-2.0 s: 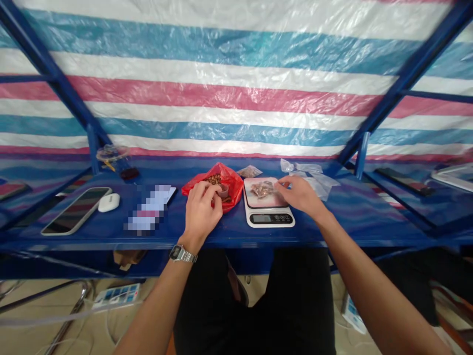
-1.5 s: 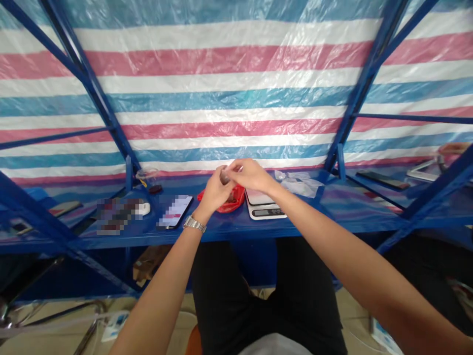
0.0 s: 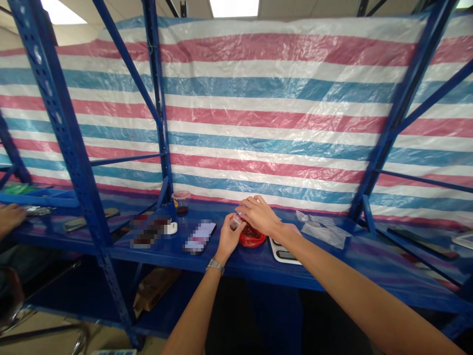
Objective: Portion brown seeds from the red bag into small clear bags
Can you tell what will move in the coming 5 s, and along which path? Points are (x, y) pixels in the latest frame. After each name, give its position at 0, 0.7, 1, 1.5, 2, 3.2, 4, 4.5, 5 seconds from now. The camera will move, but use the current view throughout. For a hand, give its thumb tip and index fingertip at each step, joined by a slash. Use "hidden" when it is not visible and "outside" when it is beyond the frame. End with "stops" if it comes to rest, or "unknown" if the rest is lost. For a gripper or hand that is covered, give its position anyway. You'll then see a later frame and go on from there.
small clear bag of seeds: (234, 224) (229, 223) (229, 222) (230, 222) (232, 224) (233, 225) (236, 224) (249, 216) hidden
small clear scoop cup: (239, 217) (251, 226) (247, 225) (242, 222) (244, 217) (239, 218) hidden hidden (248, 228)
left hand: (244, 222)/(238, 215) (237, 220)/(230, 215) (236, 221)/(230, 216) (237, 219)/(231, 216) (240, 225)/(235, 216) (241, 225)/(235, 216) (241, 227)/(238, 214) (250, 230)/(239, 211) (243, 223)/(239, 215)
right hand: (244, 214)/(236, 212) (249, 227)/(251, 224) (250, 227)/(247, 221) (244, 225)/(238, 222) (246, 219)/(241, 212) (246, 220)/(236, 214) (244, 225)/(242, 222) (259, 212)/(258, 207) unknown

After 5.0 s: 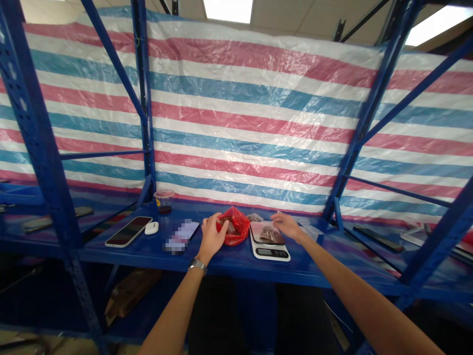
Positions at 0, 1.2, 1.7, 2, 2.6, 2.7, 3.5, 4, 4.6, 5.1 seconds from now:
small clear bag of seeds: hidden (267, 232) (267, 232) (267, 232) (267, 232) (267, 232) (267, 232) (267, 232) (268, 235) (252, 227)
left hand: (226, 222)/(223, 215) (225, 222)/(224, 218) (225, 221)/(224, 219) (225, 222)/(224, 219) (225, 222)/(225, 221) (225, 222)/(226, 221) (228, 224)/(227, 221) (228, 225)/(227, 221) (226, 223)/(226, 221) (248, 224)/(248, 220)

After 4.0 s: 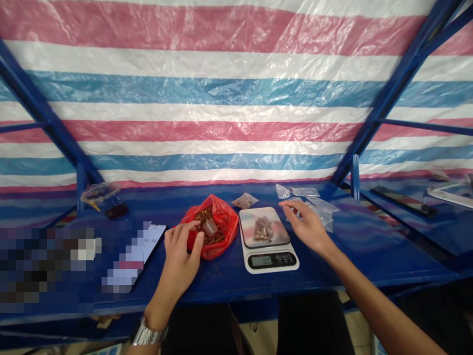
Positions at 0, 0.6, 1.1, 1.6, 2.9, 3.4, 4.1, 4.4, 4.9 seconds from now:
small clear bag of seeds: (263, 229) (264, 232) (233, 252) (213, 243) (214, 238) stops
left hand: (200, 234)/(200, 225) (196, 233)/(199, 226) (225, 246)/(227, 232) (203, 234)/(213, 231) (200, 231)/(210, 230) (202, 232)/(213, 233) (205, 235)/(218, 236) (207, 237)/(216, 237) (202, 236)/(207, 224)
right hand: (285, 208)/(279, 206) (267, 213)/(267, 216) (231, 226)/(234, 228) (208, 215)/(198, 205) (203, 219)/(196, 212) (203, 221)/(197, 216) (206, 221)/(199, 217) (203, 222)/(194, 217) (202, 222)/(200, 213)

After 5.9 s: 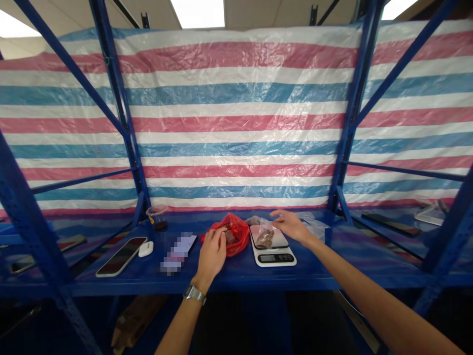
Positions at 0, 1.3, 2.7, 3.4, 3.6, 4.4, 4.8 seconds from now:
left hand: (224, 235)/(229, 230) (222, 238)/(223, 233) (224, 242)/(227, 237) (225, 243)/(229, 242) stops
right hand: (272, 223)/(270, 217) (294, 229)/(289, 229) (288, 230)/(284, 233) (286, 229)/(284, 235) (285, 230)/(283, 236) (287, 226)/(287, 233) (284, 227)/(286, 237)

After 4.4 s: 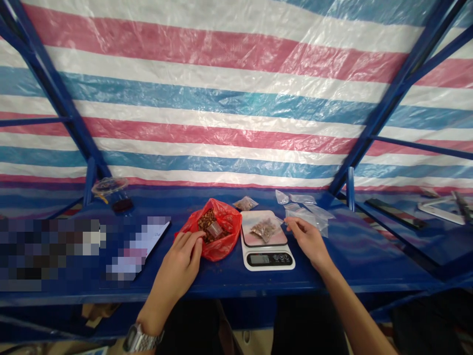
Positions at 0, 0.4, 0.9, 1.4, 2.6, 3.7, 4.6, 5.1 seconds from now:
small clear bag of seeds: (265, 229) (265, 229) (270, 224) (221, 221) (227, 228) (187, 224) (186, 234) (201, 231)
left hand: (201, 241)/(207, 235) (201, 241)/(207, 235) (196, 236)/(203, 228) (215, 223)/(219, 219) (211, 233)/(211, 211) (200, 226)/(194, 219) (196, 236)/(194, 228) (201, 239)/(205, 223)
right hand: (287, 218)/(283, 223) (283, 219)/(282, 229) (288, 216)/(286, 219) (222, 201)/(223, 206) (245, 213)/(242, 213) (211, 222)/(209, 225) (216, 226)/(210, 223) (219, 223)/(203, 218)

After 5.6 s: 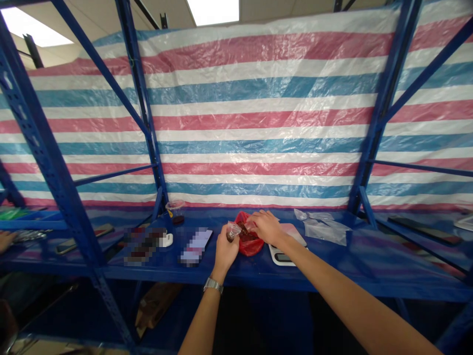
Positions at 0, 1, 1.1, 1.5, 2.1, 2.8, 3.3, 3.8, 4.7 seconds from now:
small clear bag of seeds: (232, 232) (233, 234) (234, 234) (227, 233) (225, 232) (232, 233) (229, 232) (244, 226) (279, 233)
small clear scoop cup: (251, 227) (240, 221) (240, 222) (242, 227) (241, 229) (239, 223) (245, 230) stops
left hand: (236, 236)/(236, 227) (237, 238)/(239, 230) (237, 238)/(239, 231) (232, 236)/(233, 229) (230, 235)/(231, 230) (236, 238)/(237, 231) (234, 235)/(233, 228) (247, 239)/(237, 224) (239, 235)/(236, 227)
right hand: (255, 228)/(246, 224) (247, 221)/(239, 216) (246, 222)/(236, 218) (248, 228)/(240, 224) (242, 231)/(239, 228) (245, 224)/(236, 221) (246, 227)/(242, 221) (255, 221)/(255, 225) (320, 228)/(317, 232)

